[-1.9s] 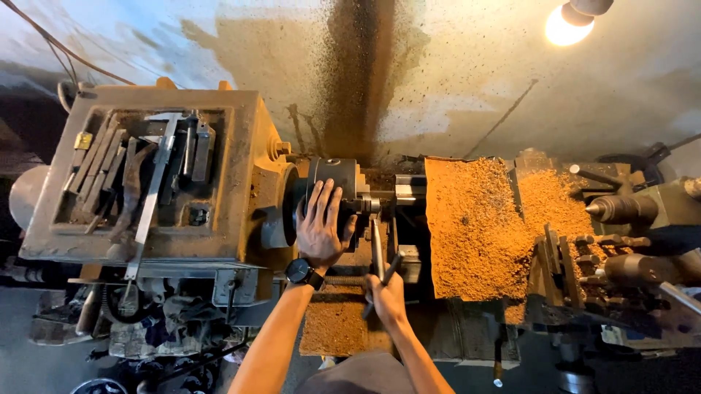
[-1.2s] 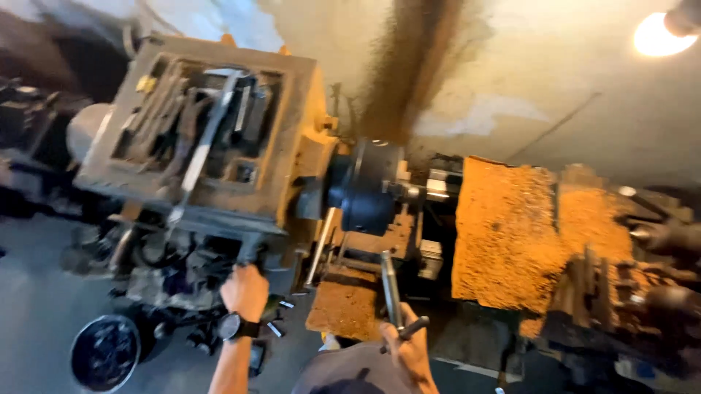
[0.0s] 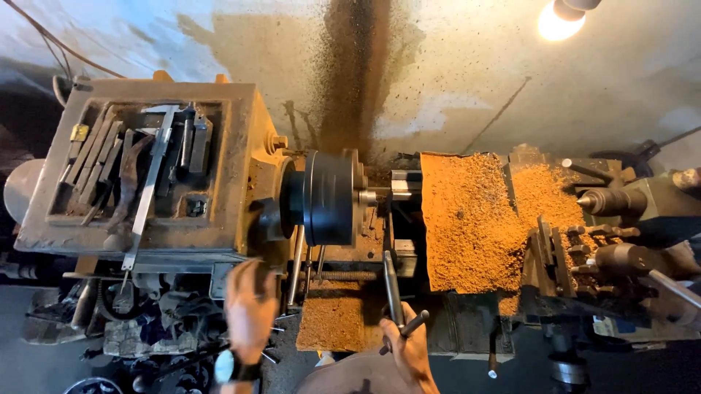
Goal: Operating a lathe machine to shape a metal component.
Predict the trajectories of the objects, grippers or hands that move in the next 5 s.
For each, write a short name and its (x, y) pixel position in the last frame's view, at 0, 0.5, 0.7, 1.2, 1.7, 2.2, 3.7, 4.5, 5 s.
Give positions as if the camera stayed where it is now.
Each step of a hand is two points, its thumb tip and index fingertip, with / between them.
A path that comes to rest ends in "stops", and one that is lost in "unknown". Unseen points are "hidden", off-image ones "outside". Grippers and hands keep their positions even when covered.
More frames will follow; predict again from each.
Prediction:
T-handle chuck key: (395, 303) (421, 263) (422, 259) (413, 264) (426, 214) (388, 168) (412, 268) (427, 277) (425, 273)
left hand: (271, 274)/(256, 258) (342, 151)/(321, 142) (342, 148)/(319, 147) (340, 151)/(319, 145) (332, 162)/(317, 153) (313, 165)/(310, 158) (236, 299)/(231, 302) (247, 301)/(223, 289) (282, 268)/(272, 250)
right hand: (383, 319)/(385, 316) (409, 280)/(412, 264) (411, 277)/(415, 257) (404, 285)/(407, 263) (427, 216)/(435, 217) (378, 168)/(389, 167) (419, 262)/(429, 265) (424, 271)/(428, 280) (421, 270)/(426, 277)

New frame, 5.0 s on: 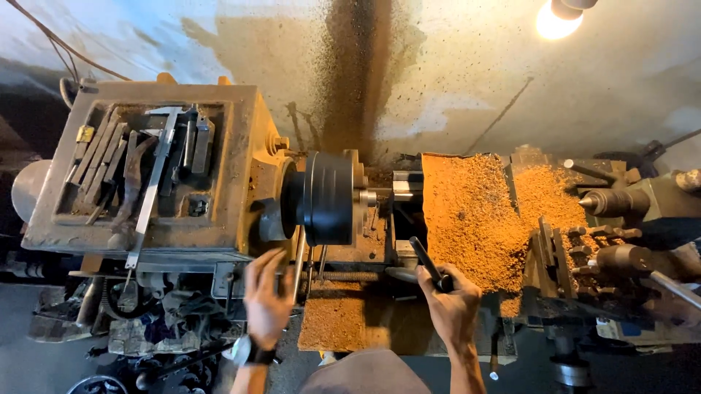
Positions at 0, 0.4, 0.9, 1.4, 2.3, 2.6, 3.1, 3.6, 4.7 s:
T-handle chuck key: (425, 271) (430, 274) (429, 278) (426, 278) (389, 284) (371, 257) (351, 260) (332, 263) (332, 263)
left hand: (285, 266)/(275, 249) (341, 156)/(321, 142) (339, 154)/(318, 146) (339, 156)/(318, 146) (316, 218)/(309, 215) (314, 251)/(306, 239) unknown
right hand: (422, 269)/(427, 276) (429, 274)/(434, 281) (426, 278)/(431, 284) (423, 280)/(427, 287) (384, 295)/(387, 294) (364, 268)/(371, 265) (343, 272)/(344, 269) (340, 326)/(341, 319) outside

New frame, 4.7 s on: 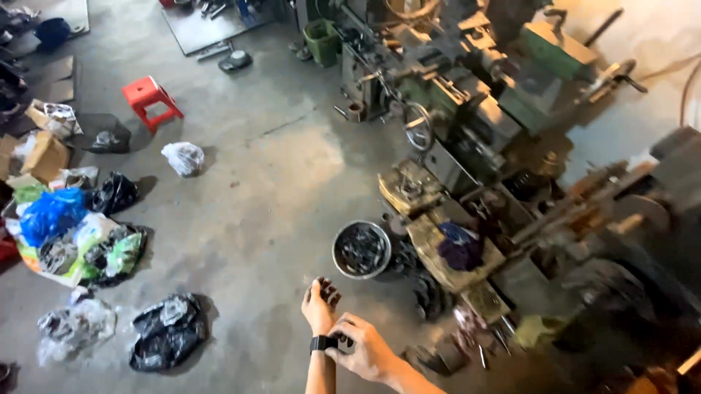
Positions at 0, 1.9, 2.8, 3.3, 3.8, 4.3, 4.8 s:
hollow metal cylinder: hidden (386, 46) (312, 224) outside outside outside outside
left hand: (313, 283)/(319, 278) (380, 48)/(379, 52) (291, 201)/(316, 206) (404, 376)/(415, 379) outside outside outside
right hand: (329, 352)/(330, 338) (352, 62)/(352, 66) (323, 210)/(330, 224) outside outside outside outside

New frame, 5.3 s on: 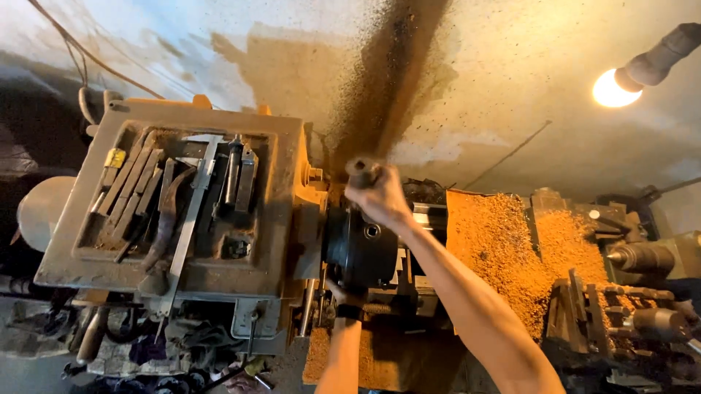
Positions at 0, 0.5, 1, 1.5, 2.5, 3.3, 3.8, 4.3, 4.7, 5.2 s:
hollow metal cylinder: (360, 177) (436, 288) (445, 318) (447, 329) (446, 336) (450, 322) (480, 314) (377, 199) (381, 187) (418, 275)
black lathe chuck: (369, 243) (367, 241) (367, 241) (367, 241) (367, 241) (373, 237) (381, 231) (373, 245) (373, 246) (368, 243)
lathe switch lever: (252, 333) (252, 333) (245, 321) (246, 322) (251, 333) stops
left hand: (327, 268)/(341, 251) (333, 297)/(344, 291) (247, 328)/(241, 332) (265, 334)/(242, 323) (367, 322)/(359, 304) (394, 283)/(386, 240) (408, 243)/(390, 193) (324, 266)/(344, 251) (325, 263)/(344, 249) (333, 280)/(350, 273)
right hand: (352, 178)/(354, 166) (413, 283)/(422, 271) (427, 315)/(435, 309) (428, 325)/(434, 321) (426, 330)/(431, 325) (431, 320)/(437, 315) (466, 304)/(472, 298) (357, 201)/(368, 197) (351, 189)/(358, 182) (394, 272)/(401, 267)

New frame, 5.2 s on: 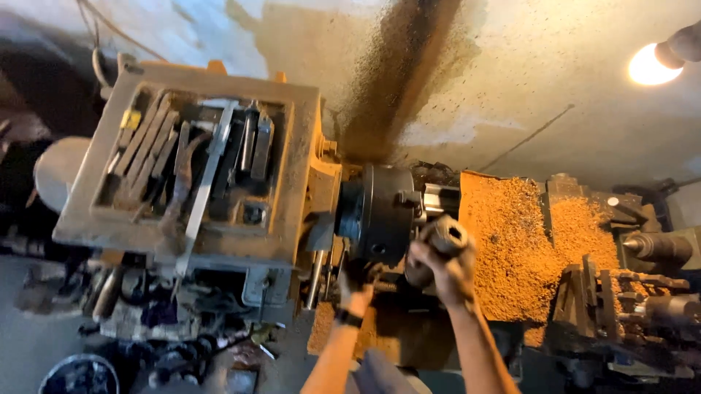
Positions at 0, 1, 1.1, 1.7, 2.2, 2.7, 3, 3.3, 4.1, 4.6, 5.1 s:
hollow metal cylinder: (436, 250) (441, 329) (442, 329) (442, 326) (448, 318) (449, 316) (449, 317) (447, 312) (439, 216) (438, 214) (451, 289)
lathe switch lever: (263, 301) (262, 297) (262, 298) (268, 295) (287, 307) stops
left hand: (343, 255)/(360, 249) (276, 292)/(261, 306) (277, 290)/(258, 303) (278, 304)/(265, 287) (400, 176)/(375, 151) (401, 166)/(372, 158) (401, 166)/(372, 158) (400, 168)/(370, 157) (419, 234)/(421, 223) (417, 233)/(421, 222) (309, 300)/(296, 297)
right hand: (411, 245)/(419, 240) (420, 325)/(427, 325) (421, 325)/(428, 325) (421, 322)/(428, 320) (427, 312)/(433, 310) (427, 309)/(435, 311) (429, 309)/(435, 311) (427, 302)/(432, 299) (439, 232)/(438, 200) (440, 232)/(439, 199) (439, 293)/(442, 268)

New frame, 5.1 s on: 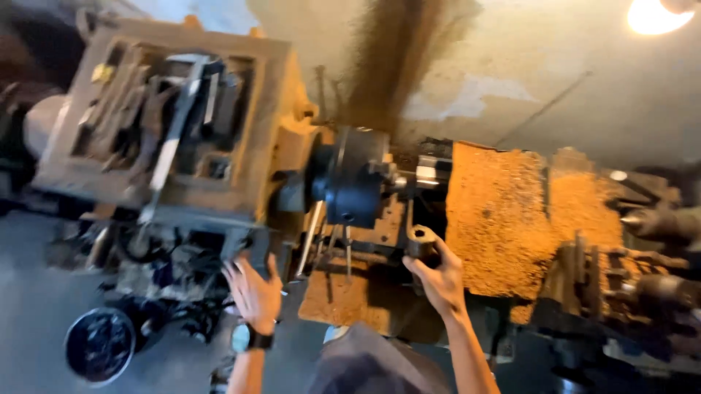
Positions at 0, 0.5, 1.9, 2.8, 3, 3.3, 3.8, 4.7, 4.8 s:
hollow metal cylinder: (421, 254) (407, 287) (410, 288) (398, 215) (401, 212) (409, 234) (403, 293) (397, 305) (397, 304)
left hand: (282, 258)/(270, 255) (249, 255)/(243, 264) (330, 245)/(326, 229) (383, 181)/(372, 153) (363, 201)/(359, 181) (255, 253)/(237, 247) (256, 261)/(247, 264) (273, 258)/(261, 245) (279, 258)/(268, 245)
right hand: (408, 257)/(415, 232) (396, 297)/(400, 271) (404, 296)/(409, 269) (411, 200)/(394, 202) (412, 201)/(396, 203) (418, 222)/(403, 223) (405, 290)/(398, 266) (395, 304)/(392, 277) (395, 304)/(393, 277)

